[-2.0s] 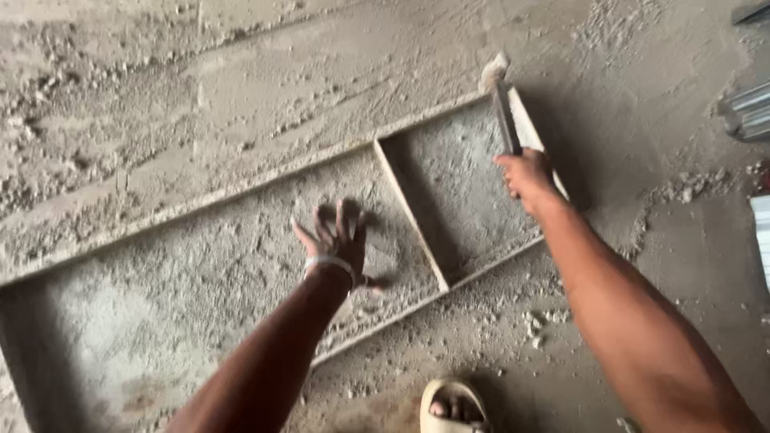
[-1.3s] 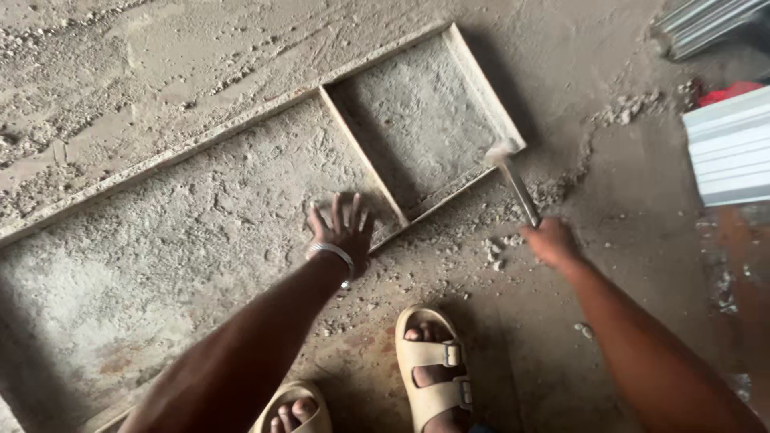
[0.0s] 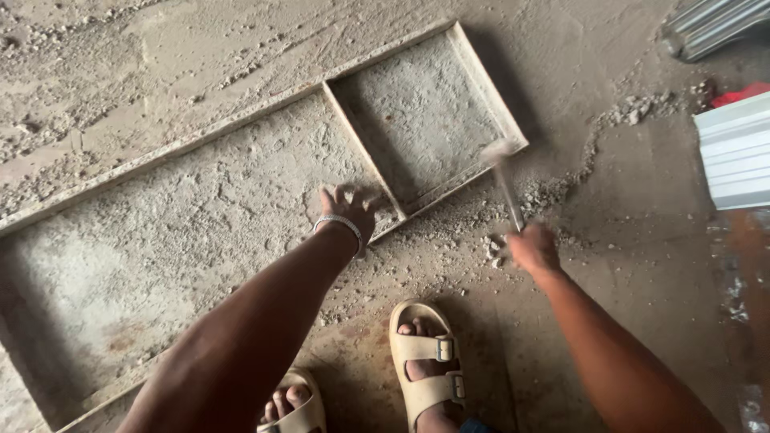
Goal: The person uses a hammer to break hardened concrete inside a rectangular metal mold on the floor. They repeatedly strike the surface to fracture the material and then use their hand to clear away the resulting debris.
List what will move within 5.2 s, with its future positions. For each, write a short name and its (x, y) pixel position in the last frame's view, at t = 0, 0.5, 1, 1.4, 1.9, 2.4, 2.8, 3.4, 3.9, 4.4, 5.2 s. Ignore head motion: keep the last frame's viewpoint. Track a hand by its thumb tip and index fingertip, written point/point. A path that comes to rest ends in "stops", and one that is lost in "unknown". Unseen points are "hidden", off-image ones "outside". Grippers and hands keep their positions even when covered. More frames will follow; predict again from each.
metal-handled hammer: (507, 188) (633, 157) (542, 154) (485, 209) (566, 167) (492, 171) (445, 235) (455, 208) (530, 55) (446, 64) (484, 22)
left hand: (366, 260)/(376, 201) (367, 263)/(377, 201) (372, 262)/(381, 197) (366, 261)/(376, 199) (373, 276)/(370, 204) (375, 269)/(372, 199) (365, 273)/(369, 205) (361, 265)/(365, 198) (362, 264)/(367, 200) (362, 261)/(370, 197) (359, 262)/(359, 220)
right hand: (514, 219)/(518, 229) (550, 189)/(557, 197) (519, 210)/(528, 222) (492, 252)/(500, 257) (498, 209)/(503, 232) (477, 235)/(489, 246) (461, 276)/(474, 273) (468, 243)/(475, 246) (514, 130)/(522, 131) (458, 119)/(459, 135) (468, 80)/(462, 98)

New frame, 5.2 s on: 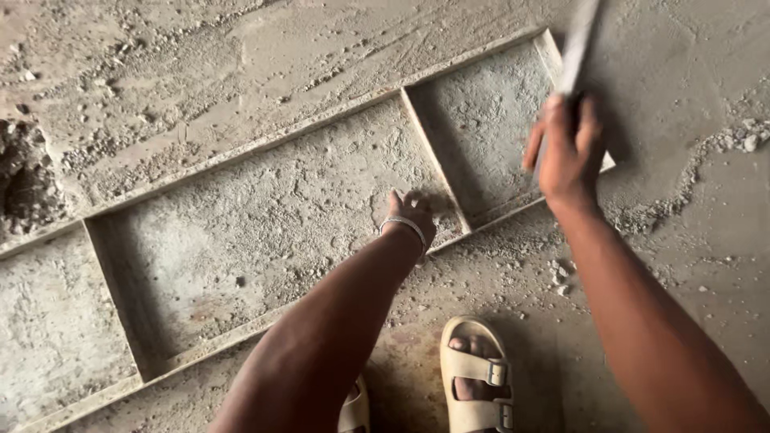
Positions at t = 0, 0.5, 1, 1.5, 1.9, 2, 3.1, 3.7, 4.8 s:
metal-handled hammer: (580, 42) (496, 107) (473, 109) (588, 30) (505, 75) (555, 29) (513, 75) (529, 94) (728, 5)
left hand: (418, 269)/(423, 229) (417, 260)/(427, 214) (416, 268)/(426, 211) (422, 268)/(429, 209) (423, 243)/(434, 207) (422, 263)/(425, 222) (420, 265)/(429, 208) (423, 251)/(432, 200) (421, 268)/(431, 203)
right hand: (556, 100)/(547, 117) (511, 151)/(525, 166) (485, 147)/(502, 155) (544, 86)/(535, 94) (520, 124)/(524, 149) (542, 91)/(532, 119) (510, 123)/(526, 134) (532, 125)/(555, 124) (670, 49)/(654, 63)

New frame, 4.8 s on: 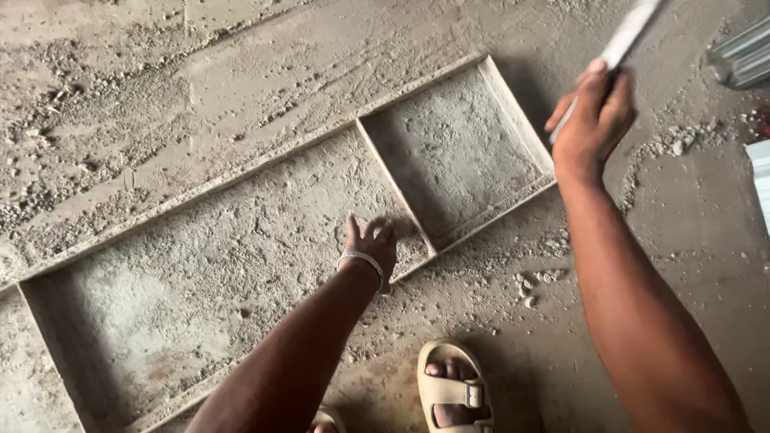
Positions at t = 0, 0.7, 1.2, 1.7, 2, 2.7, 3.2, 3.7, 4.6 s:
metal-handled hammer: (628, 36) (660, 45) (529, 116) (530, 144) (580, 67) (643, 76) (553, 138) (603, 182) (533, 220)
left hand: (391, 300)/(394, 232) (387, 298)/(391, 234) (384, 298)/(386, 238) (392, 296)/(393, 230) (391, 256)/(358, 192) (360, 266)/(328, 202) (369, 276)/(324, 202) (407, 290)/(380, 218) (385, 289)/(374, 216)
right hand: (587, 76)/(576, 88) (601, 96)/(599, 102) (554, 164)/(568, 171) (539, 182)/(558, 183) (565, 139)/(564, 150) (620, 134)/(607, 157) (541, 177)/(547, 191) (561, 213)/(556, 252) (535, 265)/(546, 276)

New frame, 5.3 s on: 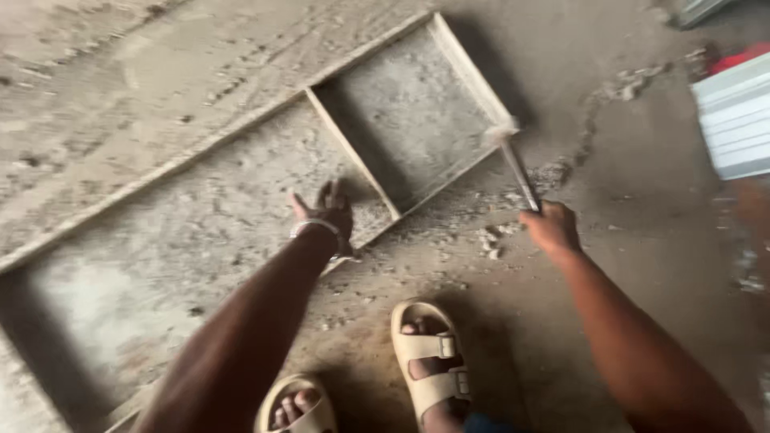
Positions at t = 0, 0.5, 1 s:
metal-handled hammer: (517, 168) (485, 187) (522, 146)
right hand: (525, 212)/(535, 221) (492, 228)/(502, 237) (499, 211)/(508, 227)

